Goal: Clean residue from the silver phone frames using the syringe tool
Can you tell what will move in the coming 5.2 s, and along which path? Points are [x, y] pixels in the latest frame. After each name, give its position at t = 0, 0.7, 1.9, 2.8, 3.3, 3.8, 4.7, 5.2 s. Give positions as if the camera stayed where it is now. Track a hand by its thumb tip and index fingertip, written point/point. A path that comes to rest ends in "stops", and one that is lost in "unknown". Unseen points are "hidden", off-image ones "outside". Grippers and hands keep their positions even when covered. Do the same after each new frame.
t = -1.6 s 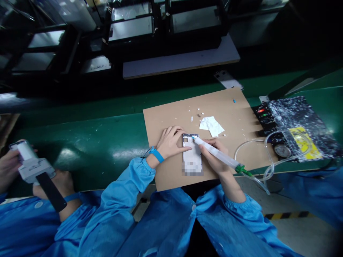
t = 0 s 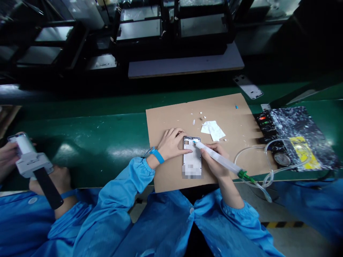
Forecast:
silver phone frame: [192, 157] [192, 157] [192, 157] [192, 157] [192, 157] [192, 157] [183, 145] [167, 86]
left hand: [192, 151]/[187, 138] [192, 151]/[187, 138] [192, 151]/[187, 138] [192, 151]/[188, 138] [193, 151]/[188, 138] [192, 151]/[187, 138] [179, 137]/[175, 125] [145, 112]/[144, 109]
right hand: [201, 148]/[203, 147] [200, 147]/[203, 147] [199, 148]/[201, 146] [199, 148]/[201, 145] [198, 147]/[201, 144] [199, 148]/[201, 144] [205, 145]/[207, 144] [208, 147]/[209, 145]

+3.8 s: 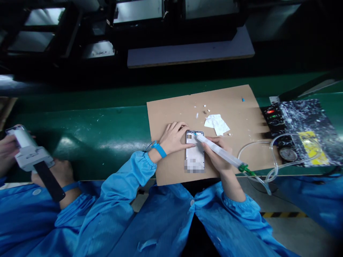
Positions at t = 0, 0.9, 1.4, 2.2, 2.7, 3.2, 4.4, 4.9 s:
white syringe dispenser with green cap: [220, 151] [228, 151] [227, 153] [239, 153] [241, 154] [237, 151] [235, 148] [236, 146]
silver phone frame: [195, 151] [187, 140] [171, 75] stops
left hand: [195, 145]/[190, 132] [181, 131]/[178, 118] [146, 105]/[144, 101] [160, 112]/[159, 108] [161, 112]/[159, 108] [160, 112]/[159, 107] [159, 110]/[158, 104] [140, 105]/[140, 100]
right hand: [202, 142]/[204, 139] [209, 140]/[211, 138] [212, 141]/[212, 140] [225, 140]/[225, 138] [228, 140]/[228, 140] [226, 139]/[225, 136] [221, 143]/[225, 131] unknown

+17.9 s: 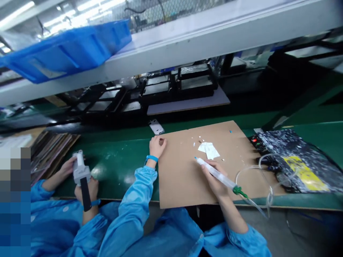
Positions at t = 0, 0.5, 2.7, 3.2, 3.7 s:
white syringe dispenser with green cap: [218, 174] [234, 176] hidden hidden [235, 173]
left hand: [163, 140]/[162, 140] [165, 141]/[165, 139] stops
right hand: [202, 164]/[204, 163] [219, 163]/[218, 161] unknown

